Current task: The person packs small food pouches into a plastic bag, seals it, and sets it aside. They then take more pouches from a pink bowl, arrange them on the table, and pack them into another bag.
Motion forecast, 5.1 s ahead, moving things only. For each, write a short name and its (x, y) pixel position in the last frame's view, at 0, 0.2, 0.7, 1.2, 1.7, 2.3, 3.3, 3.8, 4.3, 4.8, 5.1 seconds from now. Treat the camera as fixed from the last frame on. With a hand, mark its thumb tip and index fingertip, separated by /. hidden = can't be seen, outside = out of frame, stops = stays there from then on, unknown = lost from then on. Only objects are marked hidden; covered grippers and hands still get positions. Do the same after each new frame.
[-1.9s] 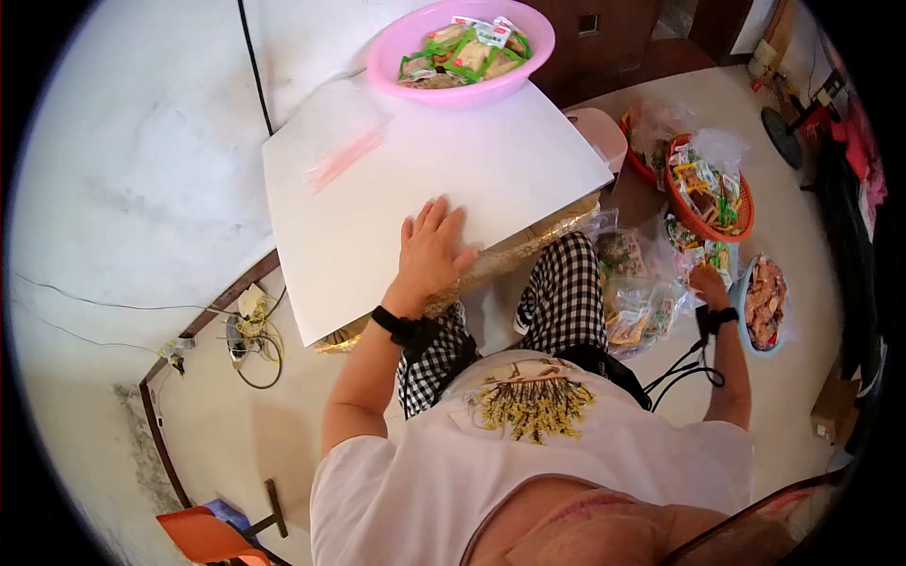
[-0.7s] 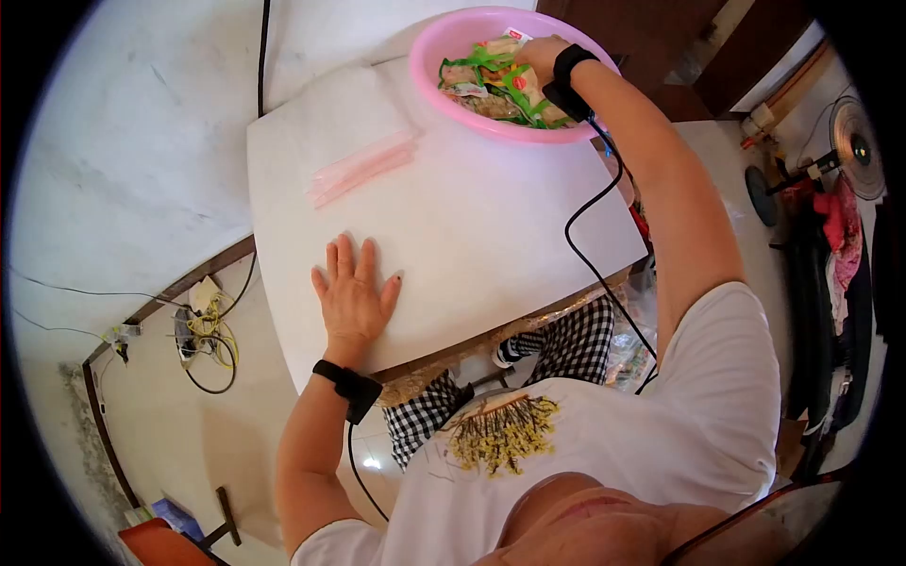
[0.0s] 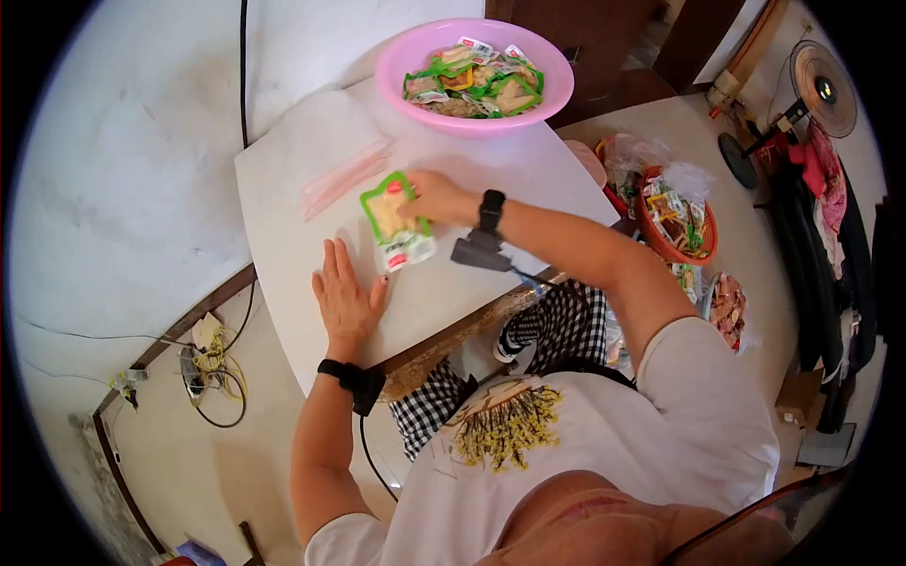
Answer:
green-edged food pouch: (396, 219) (374, 230) (374, 230) (374, 230) (374, 230) (374, 230) (374, 230) (374, 230) (374, 230) (325, 247) (316, 259)
green-edged food pouch: hidden hidden (513, 94) (497, 100) (477, 78) (433, 192) (421, 200) (421, 200) (421, 200) (363, 231) (361, 239)
green-edged food pouch: hidden hidden hidden hidden hidden hidden (457, 51) (482, 98) (466, 174) (396, 216) (405, 216)
left hand: (383, 277)/(338, 241) (392, 284)/(362, 242) stops
right hand: (398, 209)/(393, 194) (388, 204)/(379, 179) (517, 94)/(530, 93) (509, 111)/(522, 99) (497, 62)/(487, 43) (416, 164)/(410, 154) (466, 41)/(462, 41) (498, 107)/(487, 109) (481, 185)/(467, 151) (407, 236)/(383, 214) (433, 80)/(421, 67)

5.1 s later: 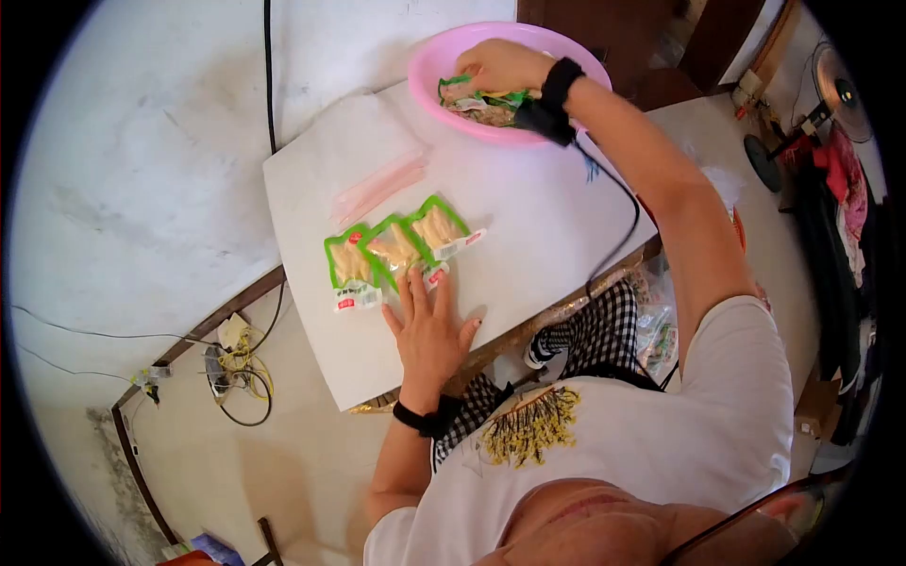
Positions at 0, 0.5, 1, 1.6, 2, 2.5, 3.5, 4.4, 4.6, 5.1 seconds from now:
green-edged food pouch: hidden (485, 70) (487, 74) (488, 72) (482, 45) (489, 199) stops
clear zip bag: hidden hidden hidden hidden hidden hidden (348, 165) (401, 242) (440, 276) (447, 272)
right hand: (471, 88)/(457, 75) (495, 92)/(485, 65) (499, 101)/(489, 66) (499, 94)/(489, 71) (481, 49)/(481, 41) (481, 195)/(477, 166) (374, 178)/(377, 173) (451, 251)/(456, 247) (478, 289)/(482, 283) (494, 300)/(489, 289)

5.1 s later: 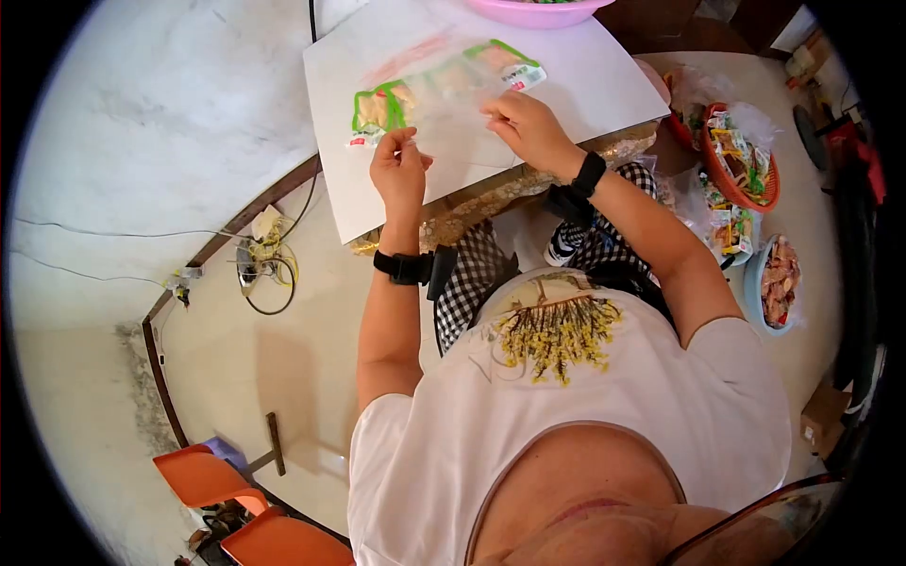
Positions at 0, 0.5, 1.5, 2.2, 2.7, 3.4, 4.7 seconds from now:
clear zip bag: (450, 96) (570, 50) (693, 121) (606, 63) (591, 86) stops
clear zip bag: (447, 96) (324, 84) outside (391, 29) (401, 31) stops
left hand: (409, 141)/(410, 129) (272, 113)/(268, 98) outside (350, 46)/(330, 39) (550, 131)/(551, 125) (562, 133)/(556, 126) (569, 114)/(557, 113)
right hand: (492, 122)/(487, 110) (623, 88)/(620, 84) (728, 143)/(730, 132) (632, 110)/(638, 107) (570, 134)/(575, 131) (585, 136)/(585, 133) (585, 132)/(582, 145)

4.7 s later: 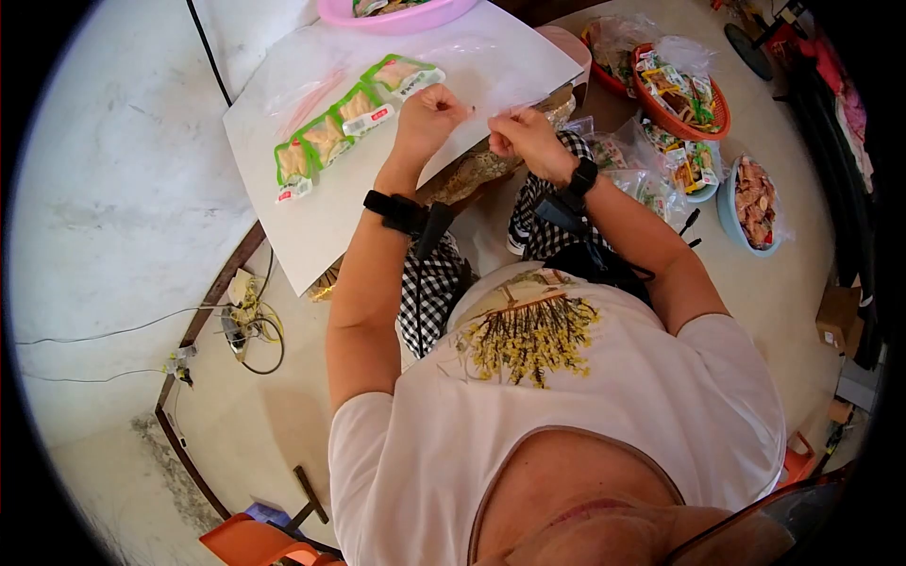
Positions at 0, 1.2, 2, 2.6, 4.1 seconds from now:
green-edged food pouch: (403, 76) (403, 76) (387, 72) (402, 195) (444, 100)
clear zip bag: (484, 74) (483, 67) (480, 70) (429, 90) (470, 93)
left hand: (469, 108)/(457, 110) (477, 95)/(484, 90) (386, 76)/(385, 66) (364, 203)/(362, 197) (419, 125)/(410, 111)
right hand: (489, 120)/(491, 134) (516, 102)/(516, 92) (521, 109)/(517, 102) (468, 116)/(466, 111) (476, 143)/(465, 141)

